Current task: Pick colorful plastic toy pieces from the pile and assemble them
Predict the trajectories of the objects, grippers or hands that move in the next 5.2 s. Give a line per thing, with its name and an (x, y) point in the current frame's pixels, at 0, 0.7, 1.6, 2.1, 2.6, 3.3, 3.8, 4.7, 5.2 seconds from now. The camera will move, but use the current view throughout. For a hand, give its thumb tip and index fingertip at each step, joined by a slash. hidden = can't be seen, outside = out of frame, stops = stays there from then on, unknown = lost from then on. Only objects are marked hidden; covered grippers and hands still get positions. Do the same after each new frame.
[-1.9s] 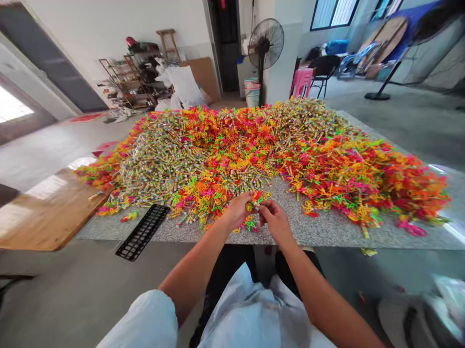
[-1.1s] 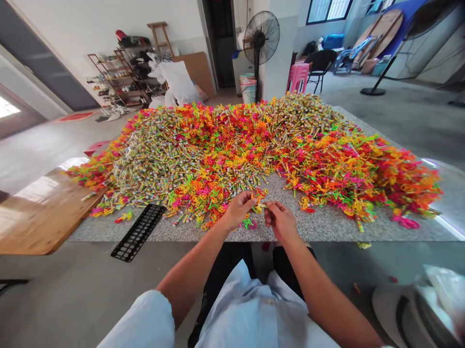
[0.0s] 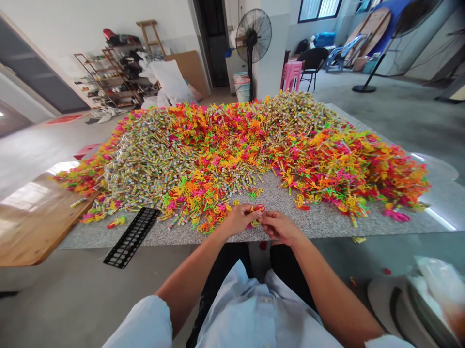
red plastic ring piece: (258, 208) (267, 214) hidden hidden hidden hidden hidden hidden hidden
striped toy stick: (262, 216) (271, 223) hidden hidden hidden hidden hidden hidden hidden
striped toy stick: hidden hidden hidden (247, 182) (265, 194) (254, 198) (253, 198) (261, 204) (261, 204)
yellow plastic ring piece: hidden hidden hidden hidden hidden (229, 175) (244, 193) (247, 195) (250, 195)
left hand: (261, 212)/(259, 218) (268, 219)/(265, 227) (237, 177)/(239, 172) (234, 169)/(234, 169) (233, 165)/(236, 158) (230, 176)/(234, 171) (242, 196)/(243, 191) (247, 196)/(245, 197) (250, 198)/(248, 199)
right hand: (260, 218)/(262, 222) (271, 221)/(273, 225) (263, 180)/(263, 179) (246, 184)/(246, 185) (270, 197)/(268, 195) (254, 200)/(255, 201) (256, 197)/(256, 197) (256, 203)/(252, 199) (258, 205)/(255, 200)

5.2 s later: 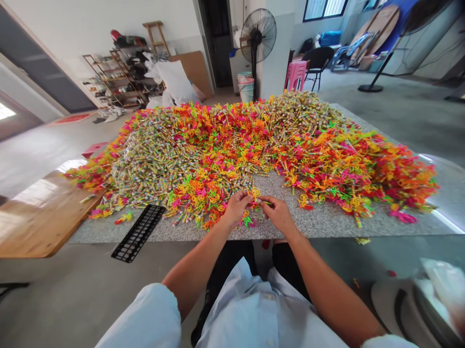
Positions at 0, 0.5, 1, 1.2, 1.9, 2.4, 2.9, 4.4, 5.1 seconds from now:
striped toy stick: hidden hidden hidden hidden hidden (245, 177) (244, 186) (250, 191) (255, 191)
yellow plastic ring piece: hidden hidden hidden hidden hidden (208, 166) (229, 178) (246, 183) (246, 185)
left hand: (254, 196)/(252, 197) (258, 200)/(260, 199) (260, 199)/(258, 209) (261, 196)/(260, 206) (231, 180)/(231, 174) (214, 166)/(214, 167) (233, 177)/(228, 176) (244, 187)/(242, 189) (248, 190)/(245, 187)
right hand: (262, 203)/(259, 199) (262, 204)/(261, 200) (262, 210)/(262, 206) (267, 207)/(269, 205) (251, 191)/(250, 193) (243, 179)/(243, 182) (242, 187)/(244, 186) (249, 191)/(250, 191) (253, 193)/(253, 191)

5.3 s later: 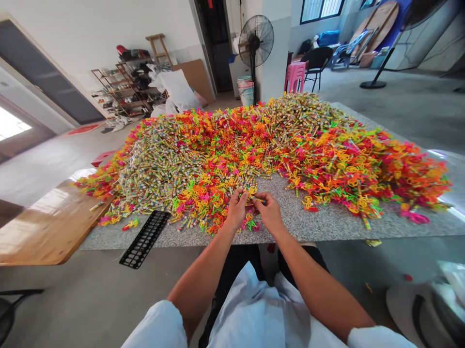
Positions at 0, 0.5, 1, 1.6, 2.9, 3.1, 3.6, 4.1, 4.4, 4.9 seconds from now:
yellow plastic ring piece: (251, 191) (247, 200) (254, 192) (257, 199) hidden hidden hidden hidden hidden hidden
striped toy stick: hidden hidden hidden hidden (249, 185) (246, 182) (246, 187) (271, 200) (261, 198) (263, 196)
yellow plastic wheel piece: hidden hidden hidden hidden hidden (213, 174) (234, 185) (222, 200) (222, 210) (224, 218)
left hand: (249, 193)/(247, 193) (247, 193)/(244, 196) (252, 195)/(249, 199) (258, 202)/(254, 207) (217, 168)/(218, 168) (212, 167)/(219, 170) (237, 186)/(237, 183) (228, 193)/(227, 194) (225, 202)/(224, 203) (227, 212)/(225, 212)
right hand: (254, 199)/(255, 196) (252, 201)/(254, 200) (257, 200)/(259, 198) (261, 205)/(261, 204) (247, 188)/(248, 186) (244, 184)/(245, 182) (248, 192)/(247, 187) (270, 202)/(270, 198) (263, 200)/(260, 197) (263, 198)/(262, 194)

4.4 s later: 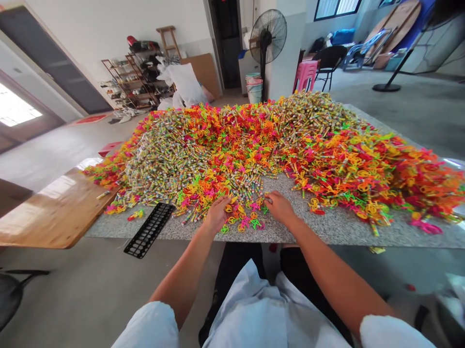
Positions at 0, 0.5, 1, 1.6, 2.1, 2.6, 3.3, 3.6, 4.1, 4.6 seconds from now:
striped toy stick: (267, 197) (268, 195) (268, 204) (276, 198) (267, 197) (258, 207) (258, 210) (258, 213) (260, 216) (261, 219)
yellow plastic wheel piece: (228, 206) (230, 214) (230, 214) (233, 211) (232, 210) (248, 208) (248, 210) (248, 213) (249, 215) (250, 218)
left hand: (232, 198)/(231, 199) (233, 209)/(231, 208) (233, 210)/(231, 209) (236, 214)/(234, 205) (236, 214)/(231, 203) (245, 215)/(243, 205) (249, 216)/(246, 209) (251, 216)/(245, 211) (253, 218)/(248, 213) (255, 220)/(251, 215)
right hand: (269, 199)/(266, 196) (269, 197)/(268, 193) (267, 209)/(268, 206) (276, 199)/(274, 196) (262, 199)/(261, 195) (257, 209)/(252, 206) (257, 211)/(252, 211) (256, 212)/(252, 213) (258, 216)/(255, 216) (260, 218)/(257, 218)

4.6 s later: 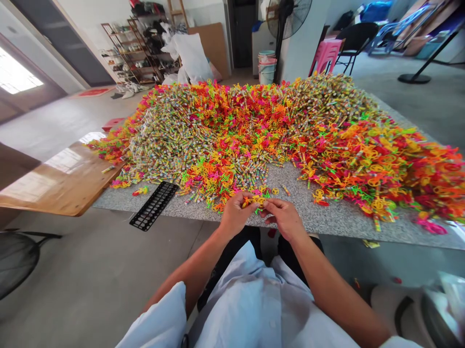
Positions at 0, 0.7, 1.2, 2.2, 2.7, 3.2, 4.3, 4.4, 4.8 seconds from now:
striped toy stick: (264, 203) (263, 206) (264, 215) (273, 219) (269, 213) (268, 213) (271, 197) (269, 199) (271, 195)
yellow plastic wheel piece: (254, 201) (253, 203) (259, 215) (267, 219) (265, 217) (263, 214) (250, 200) stops
left hand: (258, 204)/(254, 199) (258, 206)/(254, 201) (257, 220)/(257, 216) (260, 224)/(264, 223) (260, 219)/(266, 218) (261, 218)/(266, 213) (250, 190)/(248, 188) stops
right hand: (264, 202)/(260, 202) (264, 204)/(259, 204) (265, 217)/(263, 208) (272, 222)/(270, 214) (273, 220)/(265, 205) (270, 216)/(261, 207) (268, 197)/(269, 196) (266, 199)/(267, 198) (267, 201)/(266, 196)

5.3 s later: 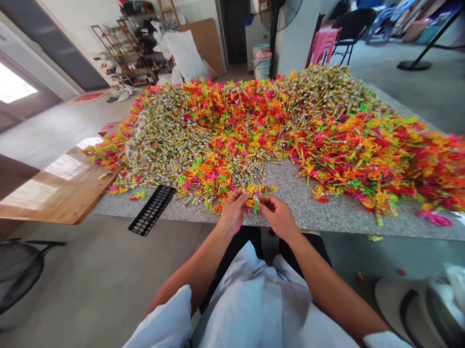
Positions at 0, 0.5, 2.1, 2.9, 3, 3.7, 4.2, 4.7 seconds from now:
striped toy stick: (263, 199) (261, 206) (307, 171) hidden hidden hidden hidden hidden
yellow plastic wheel piece: (250, 202) (254, 205) (297, 177) hidden hidden hidden hidden hidden
striped toy stick: hidden hidden hidden (264, 179) (263, 177) (270, 182) (271, 190) (270, 193)
left hand: (250, 193)/(248, 195) (253, 195)/(251, 197) (255, 182)/(254, 179) (259, 192)/(256, 189) (260, 192)/(255, 188) (249, 189)/(251, 182) (254, 194)/(254, 188) (262, 190)/(259, 179)
right hand: (259, 205)/(258, 201) (261, 205)/(258, 203) (304, 178)/(307, 180) (266, 180)/(264, 181) (263, 178)/(264, 180) (269, 184)/(272, 184) (275, 188)/(273, 190) (270, 195)/(270, 194)

